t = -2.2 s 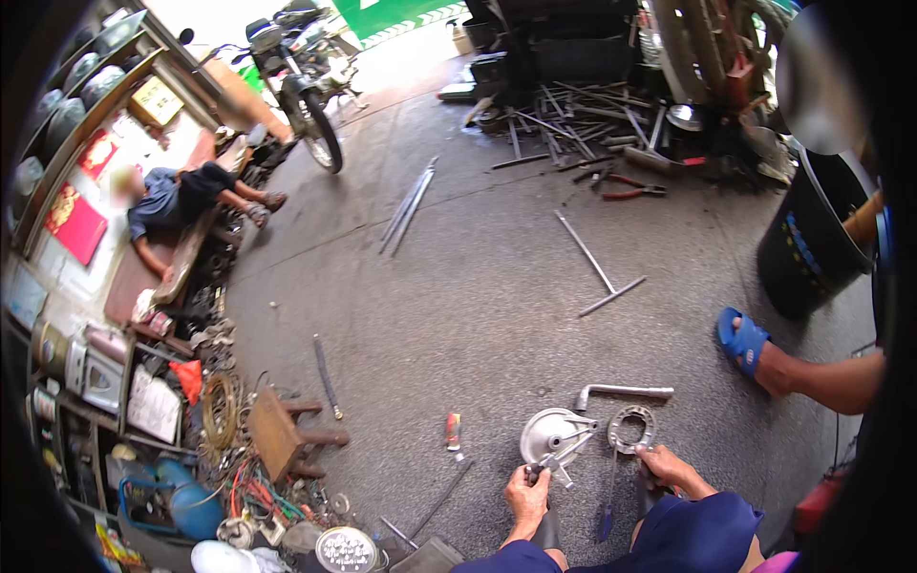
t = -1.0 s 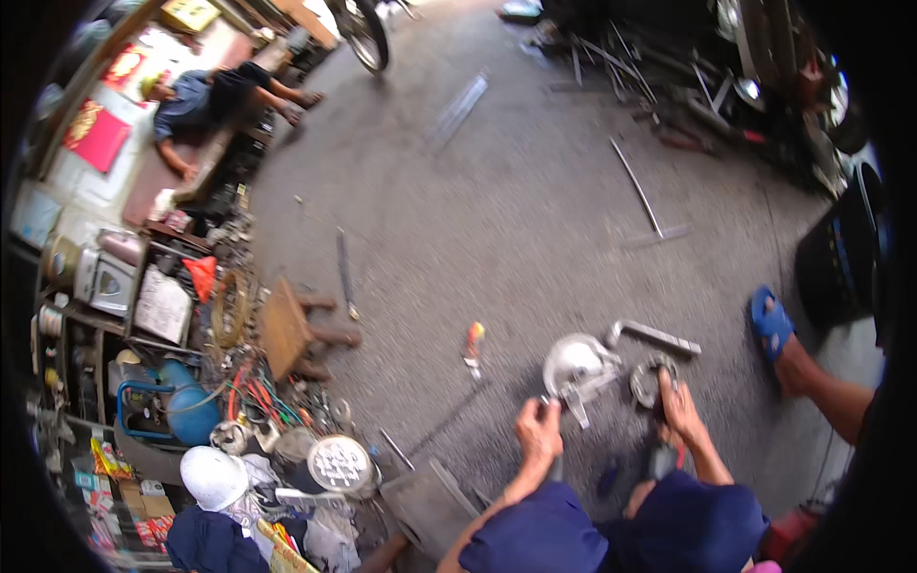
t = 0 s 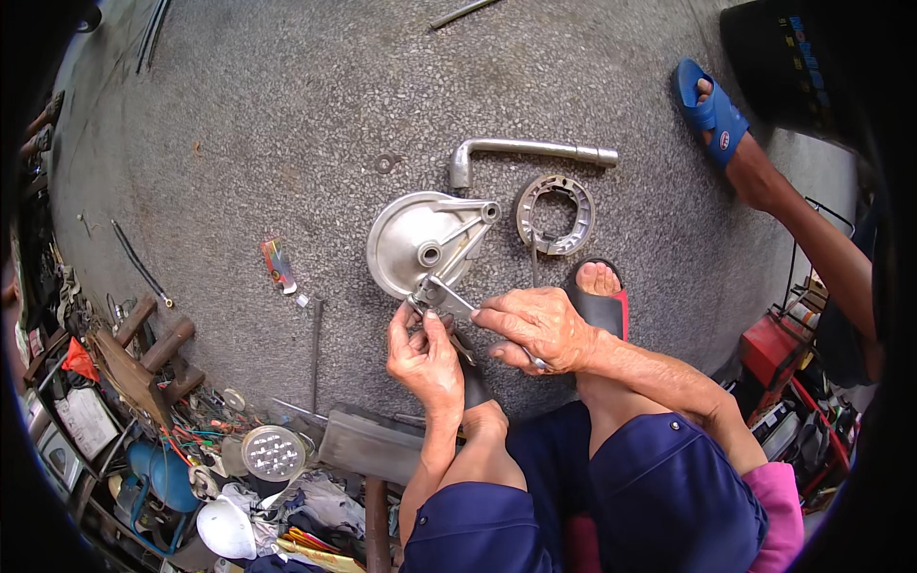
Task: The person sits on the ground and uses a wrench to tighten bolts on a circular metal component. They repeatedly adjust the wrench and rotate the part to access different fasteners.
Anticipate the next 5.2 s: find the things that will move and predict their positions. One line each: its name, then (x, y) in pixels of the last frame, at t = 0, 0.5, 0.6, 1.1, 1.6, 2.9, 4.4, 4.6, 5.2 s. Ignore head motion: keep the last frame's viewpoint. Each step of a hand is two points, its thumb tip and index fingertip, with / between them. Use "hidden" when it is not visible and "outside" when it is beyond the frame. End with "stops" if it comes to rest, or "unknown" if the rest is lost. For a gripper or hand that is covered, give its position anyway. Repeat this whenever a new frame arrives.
round silver brake backing plate with lever arm: (423, 246) (422, 248) (420, 247) (422, 248) (419, 242) (417, 241) (403, 253) (409, 249) (425, 265)
slim silver combination wrench: (484, 319) (484, 317) (483, 320) (480, 326) (477, 322) (491, 333) (520, 276) (529, 260) hidden
short metal ring wrench: (417, 315) (426, 311) (425, 309) hidden hidden hidden (364, 304) (360, 301) (386, 302)
left hand: (432, 313)/(413, 300) (469, 300)/(417, 296) (461, 300)/(416, 294) (451, 296)/(411, 289) (456, 293)/(413, 282) (440, 288)/(403, 284) (376, 299)/(370, 294) (382, 303)/(374, 297) (422, 292)/(387, 269)
right hand: (491, 356)/(478, 315) (490, 347)/(476, 311) (487, 349)/(473, 312) (486, 351)/(474, 320) (481, 347)/(464, 312) (489, 342)/(485, 317) (467, 275)/(478, 240) (474, 277)/(481, 239) (473, 334)/(481, 301)

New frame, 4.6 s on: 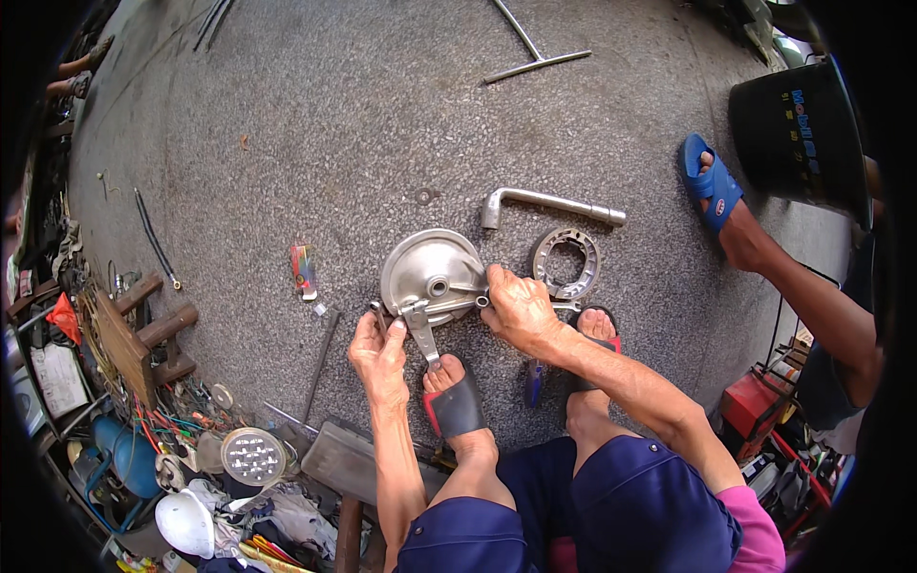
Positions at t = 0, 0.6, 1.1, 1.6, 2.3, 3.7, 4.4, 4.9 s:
round silver brake backing plate with lever arm: (433, 276) (450, 291) (435, 303) (463, 282) (481, 285) stops
slim silver combination wrench: (537, 302) hidden hidden (527, 320) (528, 353) (516, 315) (497, 308) (496, 316)
short metal ring wrench: (380, 317) (410, 318) (390, 335) (425, 326) (438, 330) (439, 321) hidden hidden
left hand: (401, 322)/(393, 315) (445, 315)/(416, 289) (421, 335)/(388, 319) (455, 326)/(425, 311) (461, 330)/(445, 321) (447, 326)/(445, 316) (473, 331)/(453, 321) (484, 328)/(449, 326)
right hand: (485, 312)/(497, 278) (480, 362)/(488, 335) (495, 349)/(505, 312) (475, 325)/(456, 259) (467, 357)/(491, 346) (511, 302)/(522, 320) (484, 297)/(501, 312) (484, 305)/(503, 314)

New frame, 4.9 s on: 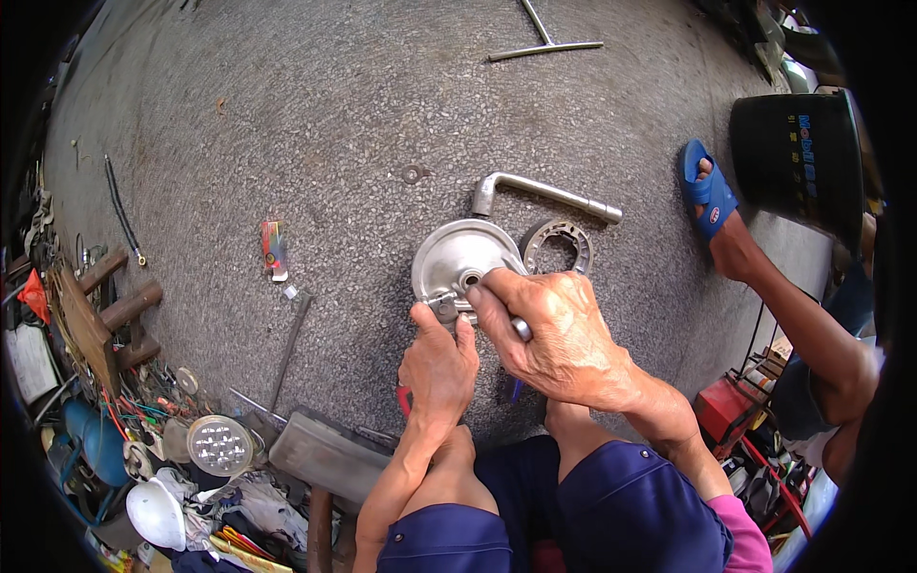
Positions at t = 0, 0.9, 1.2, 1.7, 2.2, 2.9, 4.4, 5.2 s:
round silver brake backing plate with lever arm: (466, 271) (468, 271) (469, 273) (479, 275) (479, 280) (475, 288) (474, 266) (475, 260)
slim silver combination wrench: (490, 312) (478, 335) (489, 334) (493, 347) (488, 353) (492, 364) (495, 347) (521, 325)
left hand: (468, 320)/(429, 316) (468, 314)/(435, 318) (462, 319)/(431, 320) (466, 316)/(442, 322) (463, 318)/(443, 329) (461, 326)/(449, 326) (457, 299)/(447, 306) (465, 302)/(450, 309)
right hand: (478, 300)/(498, 310) (498, 384)/(472, 318) (518, 385)/(509, 330) (501, 382)/(511, 374) (483, 404)/(504, 382) (500, 412)/(512, 387) (499, 373)/(515, 364) (537, 359)/(537, 329)

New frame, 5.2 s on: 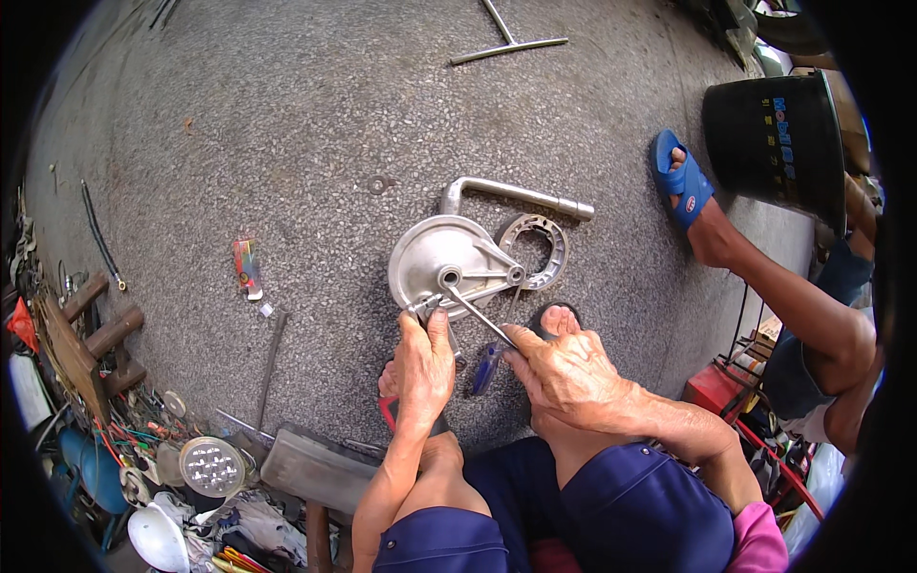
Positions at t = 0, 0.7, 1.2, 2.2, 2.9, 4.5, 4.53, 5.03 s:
slim silver combination wrench: (496, 329) (479, 316) (447, 329) (510, 329) (482, 295) (523, 325) (520, 328) (488, 298)
left hand: (438, 310)/(424, 318) (436, 307)/(427, 317) (427, 310)/(428, 320) (430, 310)/(426, 324) (458, 319)/(442, 331) (451, 314)/(443, 322) (451, 314)/(443, 321) (455, 314)/(452, 322)
right hand: (513, 362)/(512, 333) (498, 338)/(482, 310) (468, 387)/(451, 342) (542, 352)/(519, 342) (496, 294)/(494, 290) (544, 356)/(532, 339) (541, 357)/(528, 340) (492, 297)/(488, 292)

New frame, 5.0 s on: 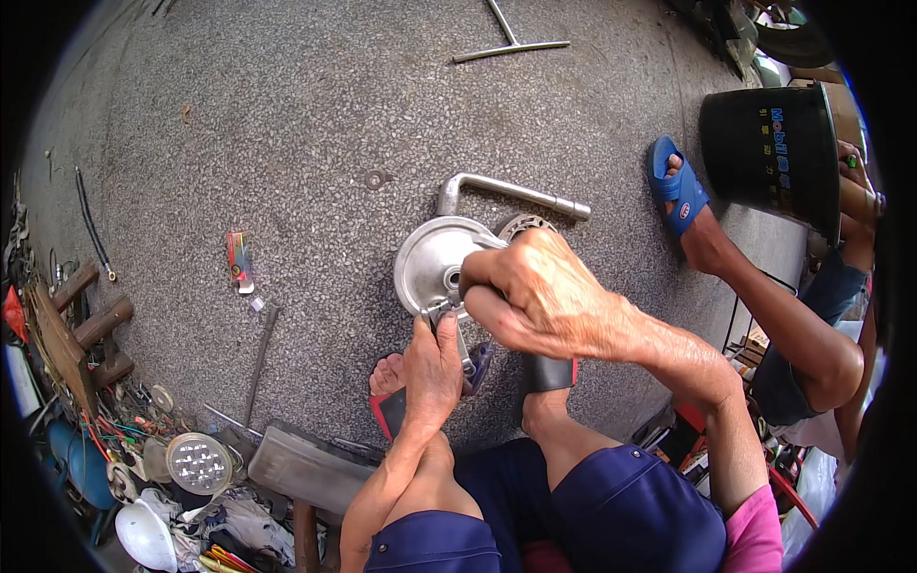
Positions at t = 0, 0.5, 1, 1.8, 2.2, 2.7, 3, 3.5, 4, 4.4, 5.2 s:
round silver brake backing plate with lever arm: (450, 268) (446, 269) (441, 271) (423, 269) (430, 265) (428, 264) (431, 264) (435, 264) (429, 264) (445, 230) (425, 261)
slim silver combination wrench: (479, 297) (481, 347) (510, 336) (431, 284) (463, 330) (458, 311) (387, 288) (465, 337) (460, 305) (441, 315) (405, 333)
left hand: (444, 314)/(440, 322) (441, 312)/(438, 321) (439, 313)/(433, 325) (425, 310)/(430, 319) (402, 298)/(429, 321) (405, 301)/(426, 313) (411, 304)/(434, 320) (409, 299)/(430, 316) (404, 298)/(429, 312) (412, 311)/(427, 325) (406, 310)/(427, 317)
right hand: (482, 295)/(478, 291) (498, 383)/(489, 366) (527, 357)/(511, 331) (441, 289)/(449, 282) (489, 358)/(474, 345) (463, 322)/(475, 315) (386, 294)/(400, 282) (479, 368)/(464, 355) (461, 313)/(463, 309) (365, 310)/(383, 297) (393, 340)/(402, 324)

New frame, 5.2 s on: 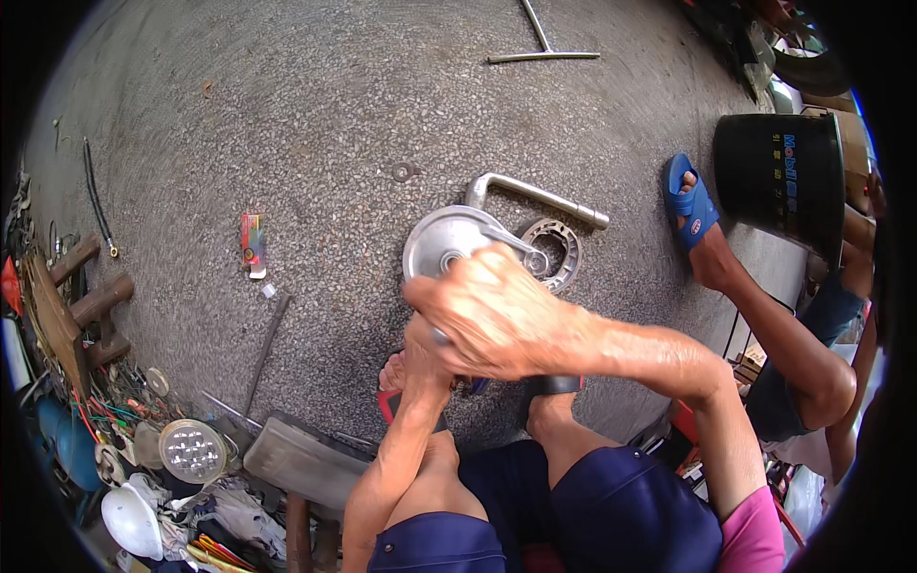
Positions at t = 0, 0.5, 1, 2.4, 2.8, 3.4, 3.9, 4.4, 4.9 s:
round silver brake backing plate with lever arm: (456, 255) (462, 260) hidden (468, 274) (465, 260) (456, 238) (457, 255) (462, 260) (475, 242)
slim silver combination wrench: (440, 327) (517, 339) (413, 273) (394, 234) (489, 339) (442, 263) (446, 305) (512, 286) (389, 264)
right hand: (427, 333)/(438, 316) (525, 359)/(516, 349) (410, 277)/(430, 267) (371, 232)/(393, 234) (498, 370)/(489, 351) (428, 258)/(449, 257) (436, 319)/(443, 296) (509, 280)/(503, 278) (385, 275)/(399, 268)

